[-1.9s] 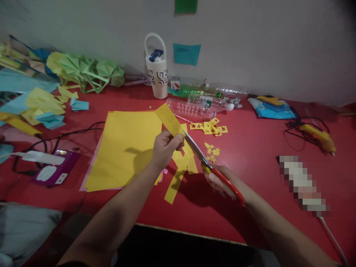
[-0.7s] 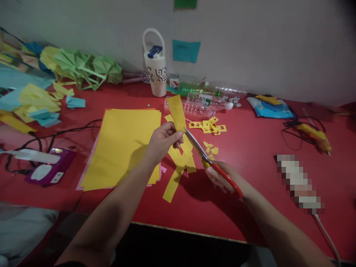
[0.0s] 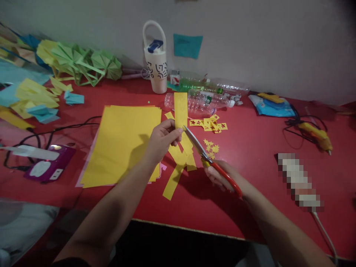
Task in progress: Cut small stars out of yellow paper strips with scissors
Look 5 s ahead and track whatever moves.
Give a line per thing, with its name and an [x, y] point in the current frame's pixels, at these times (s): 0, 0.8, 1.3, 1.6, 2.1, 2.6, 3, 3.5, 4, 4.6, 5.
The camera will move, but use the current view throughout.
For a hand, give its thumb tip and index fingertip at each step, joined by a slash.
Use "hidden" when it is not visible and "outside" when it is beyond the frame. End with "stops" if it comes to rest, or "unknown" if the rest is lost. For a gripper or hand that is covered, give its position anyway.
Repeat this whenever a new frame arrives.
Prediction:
yellow paper strip with drawn stars: [181, 111] [182, 111] [182, 112] [183, 112] [169, 117] [169, 119] [169, 119] [170, 119] [169, 119] [180, 112] [184, 115]
left hand: [183, 130]/[180, 133] [184, 132]/[179, 133] [183, 132]/[178, 134] [182, 132]/[177, 134] [182, 133]/[180, 135] [185, 134]/[183, 139] [187, 134]/[183, 141] [187, 134]/[184, 141] [187, 134]/[183, 140] [179, 128]/[178, 131] [181, 132]/[178, 134]

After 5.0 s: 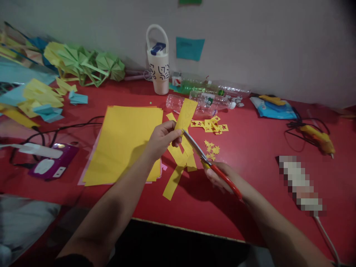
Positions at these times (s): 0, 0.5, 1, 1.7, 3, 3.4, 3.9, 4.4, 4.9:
yellow paper strip with drawn stars: [186, 116] [187, 117] [188, 119] [198, 123] [198, 125] [199, 127] [198, 127] [195, 119] [193, 115]
left hand: [182, 132]/[179, 135] [182, 134]/[179, 136] [182, 134]/[179, 138] [183, 131]/[180, 134] [183, 133]/[180, 135] [182, 133]/[179, 136] [182, 133]/[179, 136] [181, 132]/[180, 138] [185, 135]/[182, 142]

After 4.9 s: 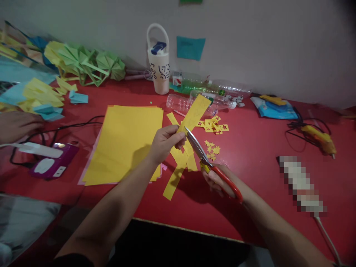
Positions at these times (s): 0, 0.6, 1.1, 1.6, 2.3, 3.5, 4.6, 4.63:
yellow paper strip with drawn stars: [194, 115] [194, 114] [193, 114] [200, 123] [197, 135] [189, 141] [188, 144] [188, 144]
left hand: [185, 135]/[183, 142] [186, 136]/[183, 144] [186, 136]/[184, 143] [182, 131]/[182, 138] [183, 129]/[180, 134] [182, 132]/[180, 136] stops

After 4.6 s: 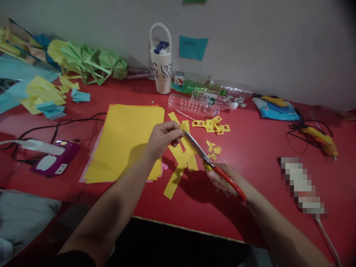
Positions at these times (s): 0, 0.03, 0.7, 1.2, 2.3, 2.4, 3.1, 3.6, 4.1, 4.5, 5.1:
yellow paper strip with drawn stars: [189, 144] [189, 144] [198, 138] [203, 133] [203, 131] [204, 132] [202, 139] [188, 143] [188, 144] [181, 147] [179, 150]

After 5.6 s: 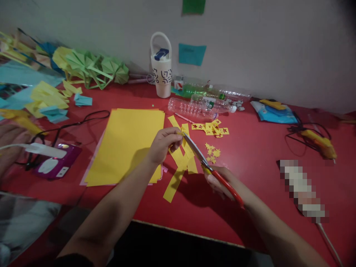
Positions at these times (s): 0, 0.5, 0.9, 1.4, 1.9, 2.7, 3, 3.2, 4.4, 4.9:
red-handled scissors: [209, 167] [208, 167] [208, 167] [209, 169] [209, 168] [209, 167] [209, 167] [208, 167] [214, 157] [225, 147]
yellow paper strip with drawn stars: [177, 153] [178, 153] [178, 154] [177, 154] [177, 154] [179, 153] [187, 149] [188, 148] [189, 149] [208, 155]
left hand: [182, 138]/[179, 143] [182, 138]/[179, 143] [181, 138]/[177, 144] [180, 139]/[176, 144] [178, 140]/[175, 145] [181, 137]/[178, 141] [184, 137]/[181, 143] [185, 136]/[182, 143] [186, 136]/[185, 144] [196, 142]/[192, 149]
right hand: [201, 177]/[213, 183] [203, 178]/[212, 184] [204, 175]/[213, 185] [204, 178]/[215, 185] [202, 178]/[213, 184] [204, 175]/[214, 183] [204, 174]/[211, 183] [204, 175]/[210, 184] [204, 165]/[209, 174] [210, 154]/[214, 158]

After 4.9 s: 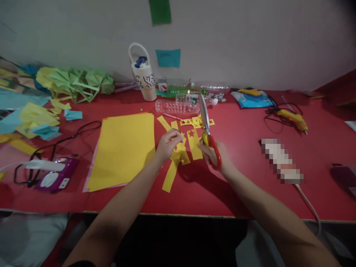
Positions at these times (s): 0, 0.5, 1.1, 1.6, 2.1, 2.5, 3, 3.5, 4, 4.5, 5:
red-handled scissors: [208, 136] [217, 134] [203, 138] [203, 137] [203, 139] [202, 149] [201, 150] stops
yellow paper strip with drawn stars: [195, 145] [202, 142] [190, 145] [189, 138] [183, 131] [166, 121] [170, 121] stops
left hand: [184, 136]/[181, 143] [194, 147]/[198, 141] [190, 143]/[185, 145] [194, 146]/[188, 147] [190, 143]/[187, 145] [179, 130]/[174, 134] [180, 131]/[176, 134] [180, 132]/[176, 133] [180, 132]/[176, 134] [180, 132]/[177, 134] [178, 134]/[176, 137]
right hand: [196, 144]/[201, 147] [202, 142]/[208, 144] [191, 147]/[197, 151] [193, 146]/[200, 150] [192, 147]/[202, 152] [194, 160]/[207, 160] [193, 162]/[207, 162] [195, 161]/[208, 164] [196, 163]/[203, 166] [197, 158]/[208, 164] [196, 162]/[202, 166]

